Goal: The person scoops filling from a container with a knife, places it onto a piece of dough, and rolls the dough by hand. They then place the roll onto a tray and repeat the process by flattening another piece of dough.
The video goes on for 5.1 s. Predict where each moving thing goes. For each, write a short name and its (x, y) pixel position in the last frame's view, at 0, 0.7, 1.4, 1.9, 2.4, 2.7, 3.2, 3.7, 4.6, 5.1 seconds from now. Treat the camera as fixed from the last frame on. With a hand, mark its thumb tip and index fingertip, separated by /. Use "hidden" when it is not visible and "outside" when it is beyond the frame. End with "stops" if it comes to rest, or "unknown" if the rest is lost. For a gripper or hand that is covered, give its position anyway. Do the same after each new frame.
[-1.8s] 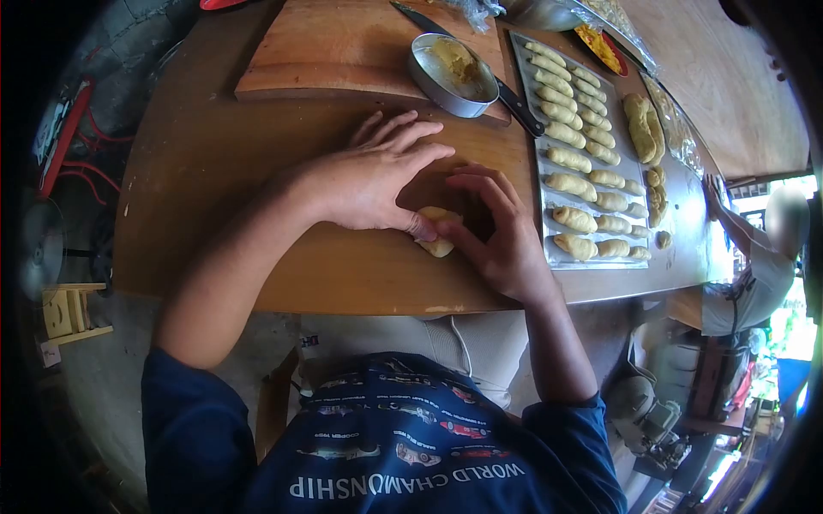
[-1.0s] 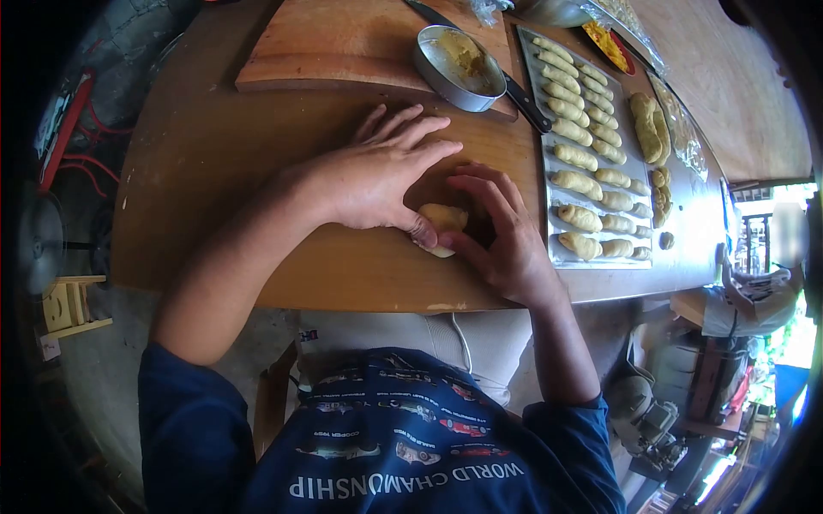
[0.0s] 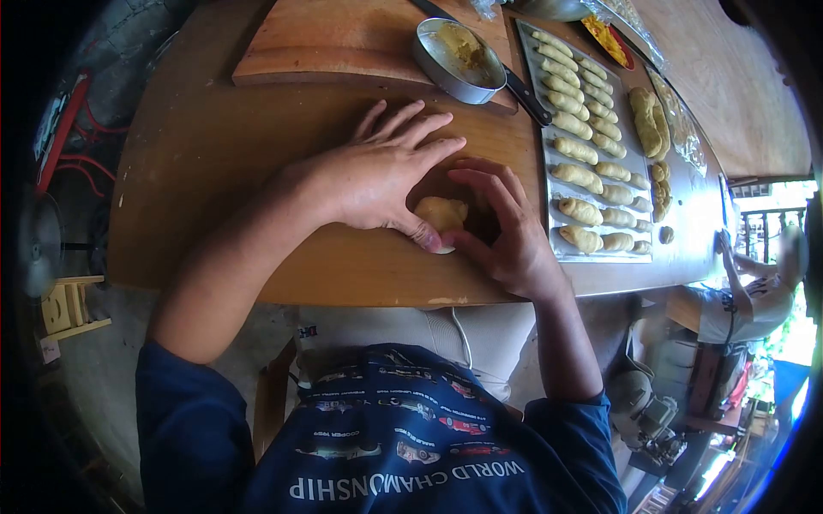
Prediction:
right hand: (447, 237)/(454, 175) (444, 244)/(452, 173) (444, 234)/(451, 164) (437, 222)/(455, 155) (446, 207)/(465, 153) (481, 200)/(498, 172) (467, 212)/(484, 166) (450, 206)/(469, 158) (451, 190)/(472, 143) (444, 187)/(465, 140)

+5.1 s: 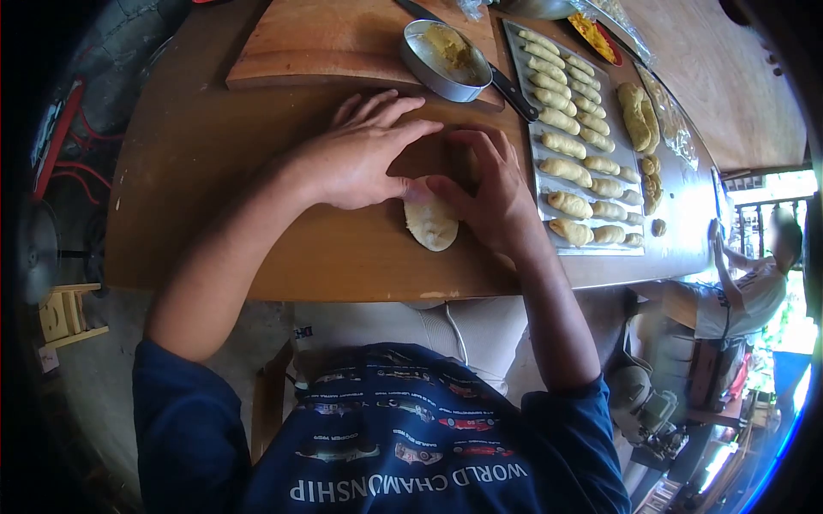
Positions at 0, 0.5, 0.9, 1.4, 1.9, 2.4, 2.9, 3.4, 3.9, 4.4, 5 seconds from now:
right hand: (433, 183)/(453, 137) (435, 190)/(453, 139) (436, 202)/(451, 147) (436, 214)/(454, 151) (433, 226)/(445, 159) (430, 235)/(441, 167) (424, 241)/(438, 167) (417, 241)/(433, 166) (412, 244)/(427, 164) (434, 240)/(447, 156) (435, 240)/(442, 142)

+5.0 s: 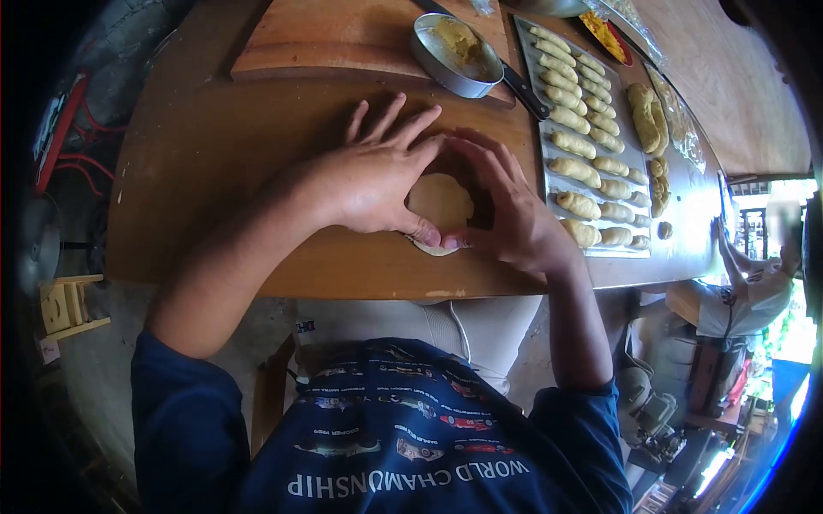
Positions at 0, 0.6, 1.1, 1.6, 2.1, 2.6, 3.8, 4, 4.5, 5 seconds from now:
left hand: (428, 242)/(431, 131) (422, 252)/(443, 131) (420, 244)/(442, 131) (441, 195)/(455, 128) unknown
right hand: (443, 238)/(452, 139) (433, 249)/(445, 156) (449, 236)/(469, 143) (473, 207)/(498, 141) (473, 210)/(494, 141) (472, 213)/(494, 141) (464, 225)/(472, 220) (467, 235)/(473, 228) (462, 214)/(474, 180) (469, 219)/(484, 170)

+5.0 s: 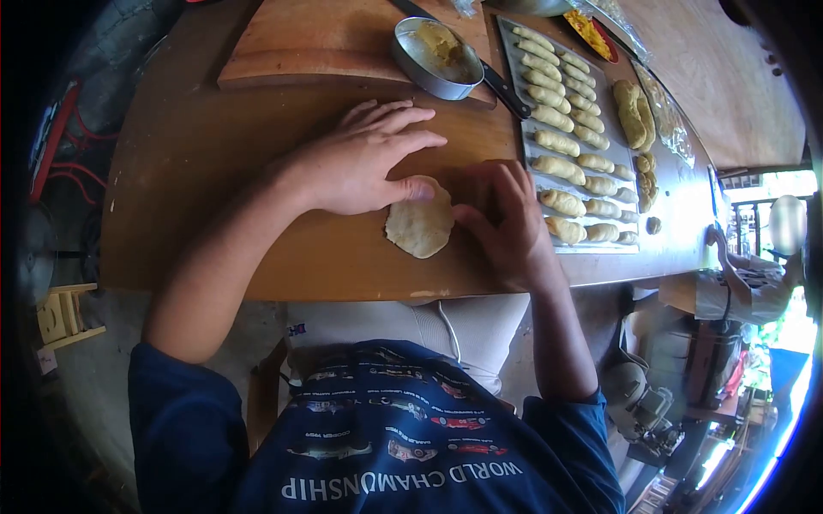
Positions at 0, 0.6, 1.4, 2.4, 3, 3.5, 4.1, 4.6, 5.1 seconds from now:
left hand: (422, 187)/(439, 136) (407, 206)/(439, 138) unknown
right hand: (451, 219)/(465, 171) (438, 219)/(458, 150) (433, 194)/(454, 132) (425, 181)/(451, 126) (424, 173)/(450, 117) (430, 176)/(452, 123) (418, 186)/(448, 127) (425, 202)/(450, 139) (425, 177)/(453, 121)

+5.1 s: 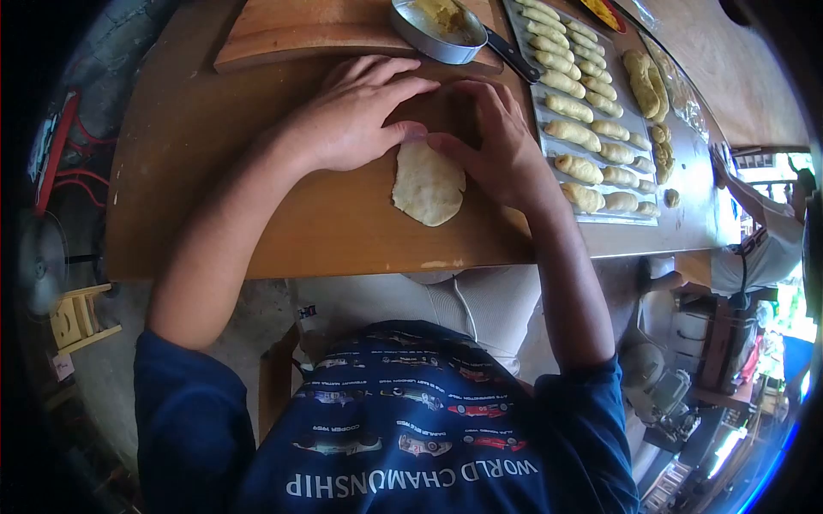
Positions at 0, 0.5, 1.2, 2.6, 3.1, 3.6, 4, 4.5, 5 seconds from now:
left hand: (414, 129)/(429, 84) (411, 129)/(425, 80) (411, 150)/(427, 81) (404, 184)/(429, 90) (394, 192)/(430, 91) (389, 197)/(430, 98) (391, 197)/(428, 95) (388, 184)/(424, 100) (419, 179)/(434, 104)
right hand: (432, 142)/(458, 85) (427, 132)/(454, 82) (433, 168)/(457, 103) (427, 181)/(443, 109) (422, 185)/(438, 116) (419, 188)/(434, 123) (415, 189)/(429, 120) (404, 196)/(421, 119) (434, 195)/(465, 110)

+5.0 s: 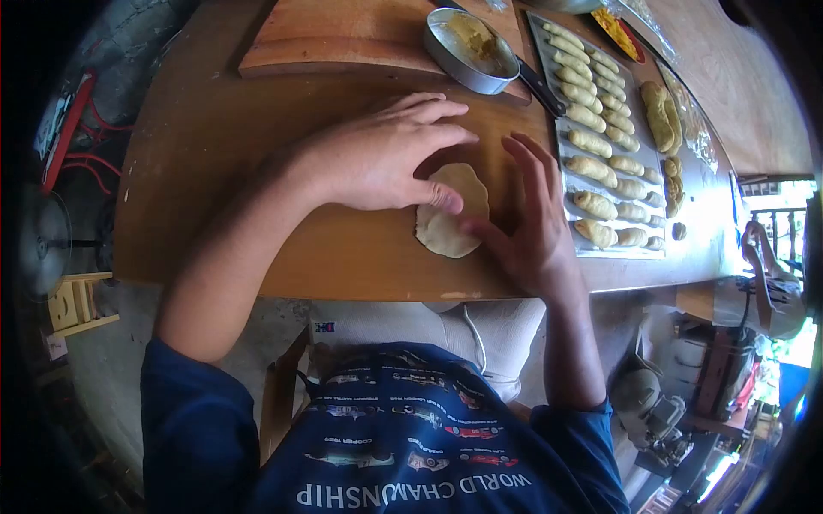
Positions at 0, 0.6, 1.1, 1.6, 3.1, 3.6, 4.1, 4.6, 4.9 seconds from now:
left hand: (447, 210)/(465, 134) (423, 241)/(463, 142) (428, 245)/(465, 143) (430, 252)/(463, 149) (435, 157)/(448, 106) (433, 164)/(449, 106) (443, 163)/(450, 106) (437, 178)/(451, 106) (430, 184)/(450, 106)
right hand: (459, 226)/(497, 145) (451, 232)/(481, 134) (444, 241)/(479, 142) (461, 244)/(494, 145) (450, 167)/(480, 110) (458, 157)/(482, 109) (461, 173)/(487, 121) (460, 170)/(488, 117) (459, 187)/(484, 127)

